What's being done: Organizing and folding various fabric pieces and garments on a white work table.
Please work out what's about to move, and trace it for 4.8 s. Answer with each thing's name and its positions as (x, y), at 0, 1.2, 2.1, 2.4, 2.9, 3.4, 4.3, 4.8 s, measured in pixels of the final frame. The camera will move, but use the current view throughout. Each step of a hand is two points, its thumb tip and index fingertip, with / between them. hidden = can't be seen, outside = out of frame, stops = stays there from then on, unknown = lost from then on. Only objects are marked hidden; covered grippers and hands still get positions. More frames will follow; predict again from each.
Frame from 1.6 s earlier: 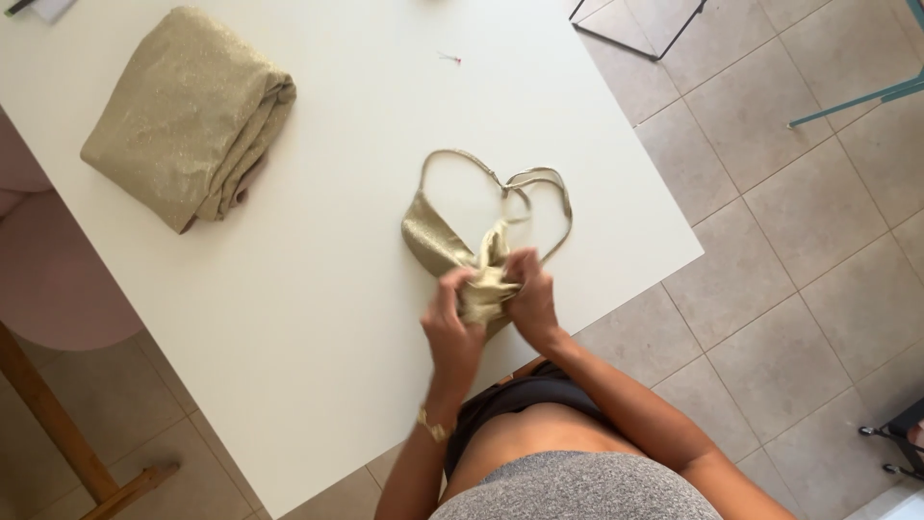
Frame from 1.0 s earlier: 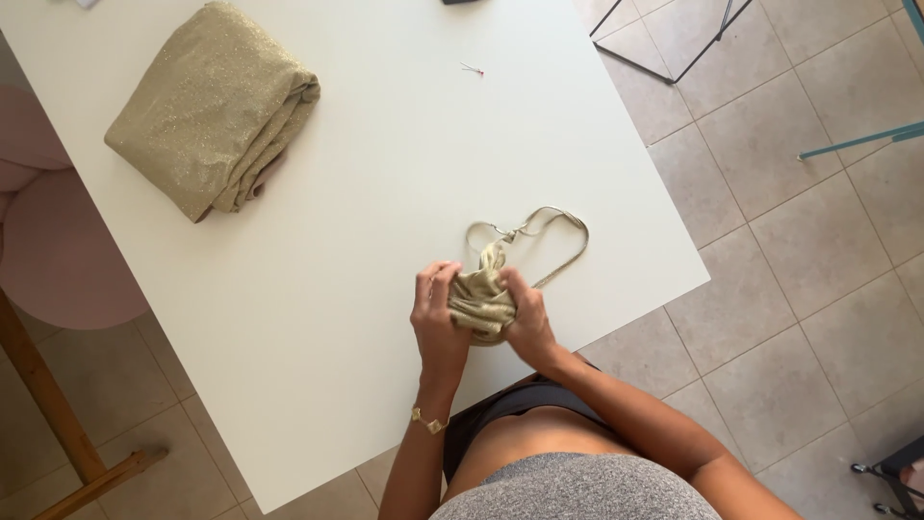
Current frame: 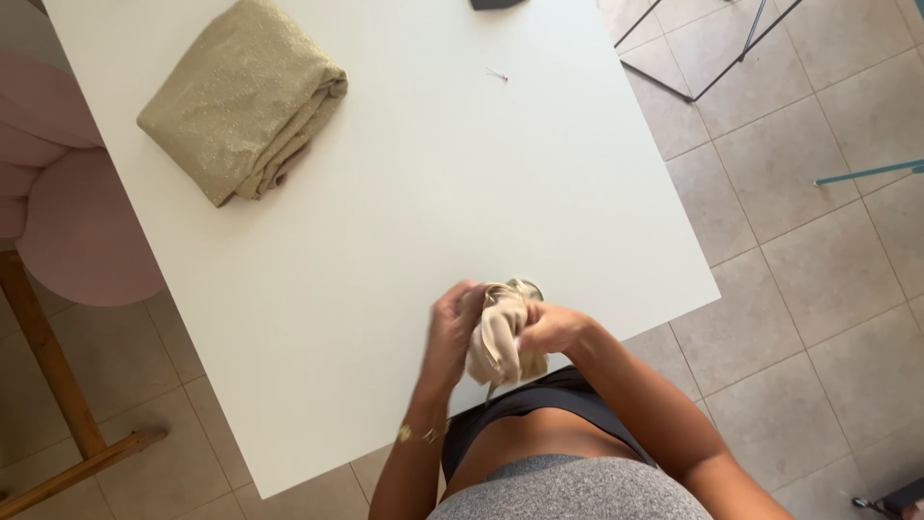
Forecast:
gold halter top with beige lining and straps: (502, 332) (468, 316) (477, 321) (538, 321) (481, 325) (482, 396) (465, 372) (457, 371)
left hand: (488, 284)/(494, 299) (453, 308)/(450, 283) (416, 302)/(432, 279) (369, 322)/(388, 317) (446, 324)/(477, 280) (451, 388)/(452, 399) (430, 344)/(455, 344) (478, 340)/(510, 326)
right hand: (498, 359)/(487, 346) (505, 308)/(503, 297) (530, 299)/(518, 269) (688, 221)/(655, 218) (502, 340)/(502, 326) (481, 325)/(489, 321) (508, 319)/(501, 310) (499, 334)/(496, 331)

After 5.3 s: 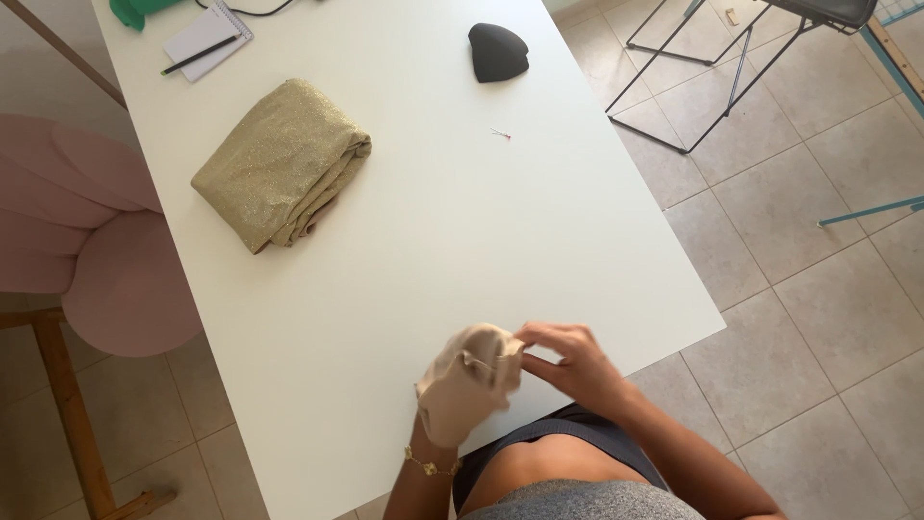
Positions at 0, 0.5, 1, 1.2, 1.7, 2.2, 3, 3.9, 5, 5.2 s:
gold halter top with beige lining and straps: (466, 381) (448, 363) (433, 383) (443, 388) (471, 355) (466, 313) (434, 281) (419, 289) stops
left hand: (510, 349)/(509, 342) (470, 377)/(464, 371) (447, 393)/(451, 389) (440, 396)/(451, 389) (358, 438)/(376, 370) (383, 348)/(367, 330) (485, 322)/(475, 325) (420, 323)/(405, 295) (489, 331)/(484, 323) (478, 335)/(477, 327)
right hand: (511, 359)/(508, 350) (500, 350)/(495, 340) (487, 316)/(482, 310) (475, 381)/(466, 352) (569, 306)/(560, 296) (492, 229)/(487, 224) (496, 353)/(487, 351) (455, 336)/(458, 338) (499, 318)/(486, 304) (506, 315)/(501, 309)

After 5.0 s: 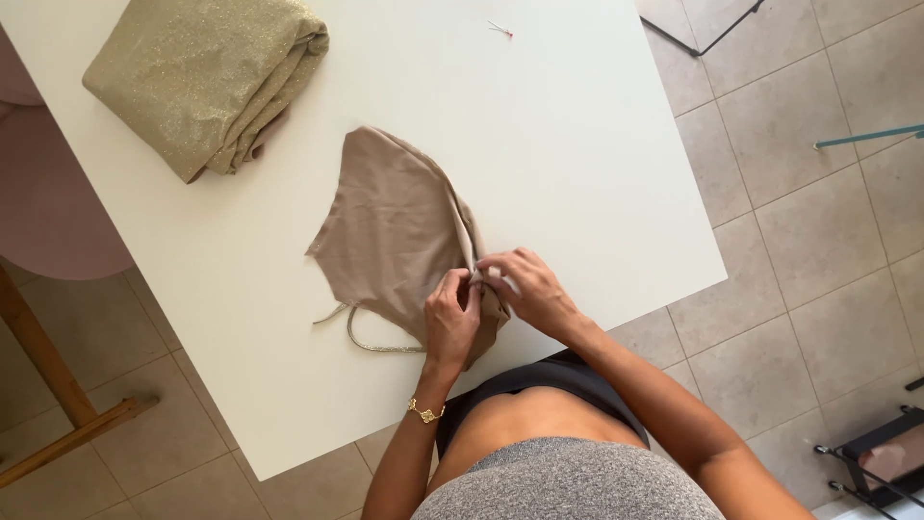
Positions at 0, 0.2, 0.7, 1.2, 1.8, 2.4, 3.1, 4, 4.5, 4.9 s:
gold halter top with beige lining and straps: (407, 238) (404, 239) (404, 239) (412, 241) (418, 243) (455, 242) (482, 244) (501, 230) (462, 233) (451, 235)
left hand: (479, 285)/(473, 277) (466, 290)/(465, 282) (474, 287)/(473, 269) (446, 262)/(456, 266) (435, 265)/(448, 267) (441, 266)/(418, 231) (426, 133)/(437, 146) (481, 221)/(456, 185) (405, 258)/(391, 224) (375, 289)/(361, 257)
right hand: (491, 275)/(478, 260) (499, 272)/(494, 266) (502, 277)/(497, 271) (494, 285)/(491, 272) (491, 281)/(505, 268) (607, 213)/(602, 219) (599, 251)/(618, 251) (611, 151)/(617, 144) (544, 230)/(532, 206) (565, 246)/(574, 241)

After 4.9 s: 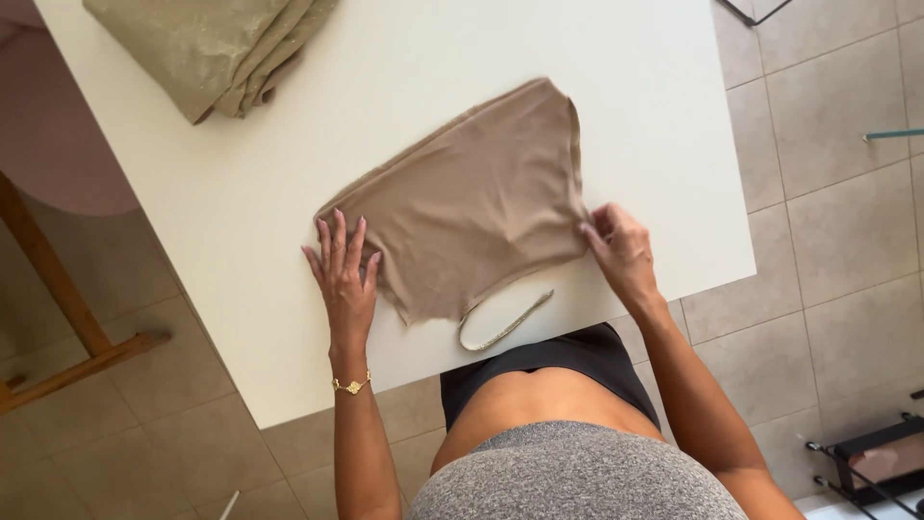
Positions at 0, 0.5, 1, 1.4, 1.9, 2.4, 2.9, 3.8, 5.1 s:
gold halter top with beige lining and straps: (462, 205) (466, 181) (465, 180) (472, 181) (458, 187) (464, 187) (469, 179) (468, 185) (486, 190)
left hand: (379, 254)/(365, 220) (479, 308)/(473, 290) (466, 285)/(465, 284) (474, 294)/(469, 292) (563, 230)/(571, 191) (592, 223)/(571, 214) (573, 195)/(573, 194) (549, 196)/(551, 199) (583, 211)/(573, 217)
right hand: (581, 227)/(591, 223) (520, 302)/(518, 289) (518, 309)/(517, 302) (478, 367)/(449, 350) (585, 190)/(592, 190) (588, 184)/(591, 193) (588, 196)/(589, 184) (569, 203)/(559, 199) (610, 224)/(605, 223)

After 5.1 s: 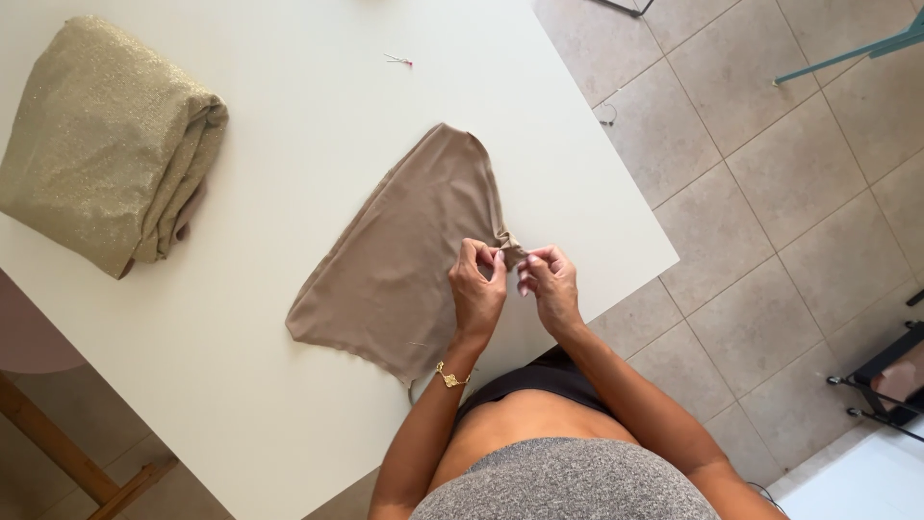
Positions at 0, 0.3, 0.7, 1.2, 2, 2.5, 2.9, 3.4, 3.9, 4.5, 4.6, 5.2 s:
gold halter top with beige lining and straps: (404, 260) (408, 259) (410, 256) (411, 256) (415, 279) (388, 293) (383, 295) (378, 296) (374, 296) (377, 299) stops
left hand: (497, 254)/(488, 263) (505, 259)/(501, 271) (500, 260)/(500, 274) (499, 259)/(500, 274) (401, 292)/(372, 260) (428, 301)/(421, 286) (484, 266)/(482, 263) (476, 271)/(477, 272) (467, 269)/(468, 272) (477, 266)/(481, 267) (478, 265)/(480, 266) (476, 265)/(476, 245)
right hand: (528, 257)/(525, 256) (528, 257)/(528, 249) (524, 261)/(521, 253) (536, 256)/(533, 253) (553, 230)/(556, 226) (497, 264)/(503, 248) (494, 273)/(493, 262) (490, 263)/(484, 260) (483, 265)/(476, 267) (490, 266)/(488, 261) (488, 272)/(487, 261) (504, 266)/(501, 262)

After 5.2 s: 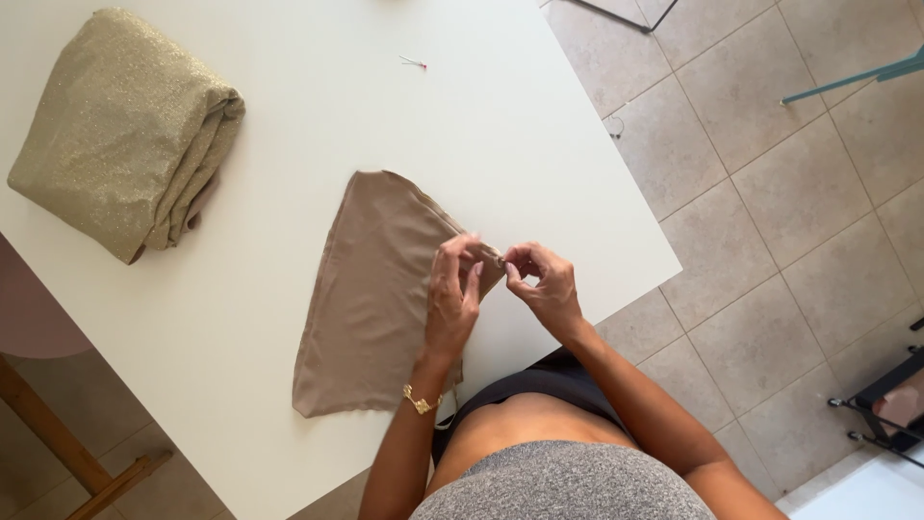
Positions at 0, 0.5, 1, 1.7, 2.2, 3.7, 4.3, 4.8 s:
gold halter top with beige lining and straps: (383, 293) (391, 289) (389, 287) (388, 284) (390, 283) (423, 275) (406, 289) (402, 299)
left hand: (478, 262)/(479, 242) (486, 261)/(488, 261) (490, 264)/(491, 260) (473, 260)/(472, 257) (486, 264)/(482, 256) (413, 267)/(400, 235) (437, 235)/(425, 208) (438, 223)/(405, 189)
right hand: (506, 265)/(503, 261) (509, 255)/(505, 252) (505, 256)/(500, 257) (516, 255)/(518, 254) (499, 256)/(495, 252) (558, 239)/(545, 210) (438, 283)/(433, 237) (407, 174)/(392, 158)

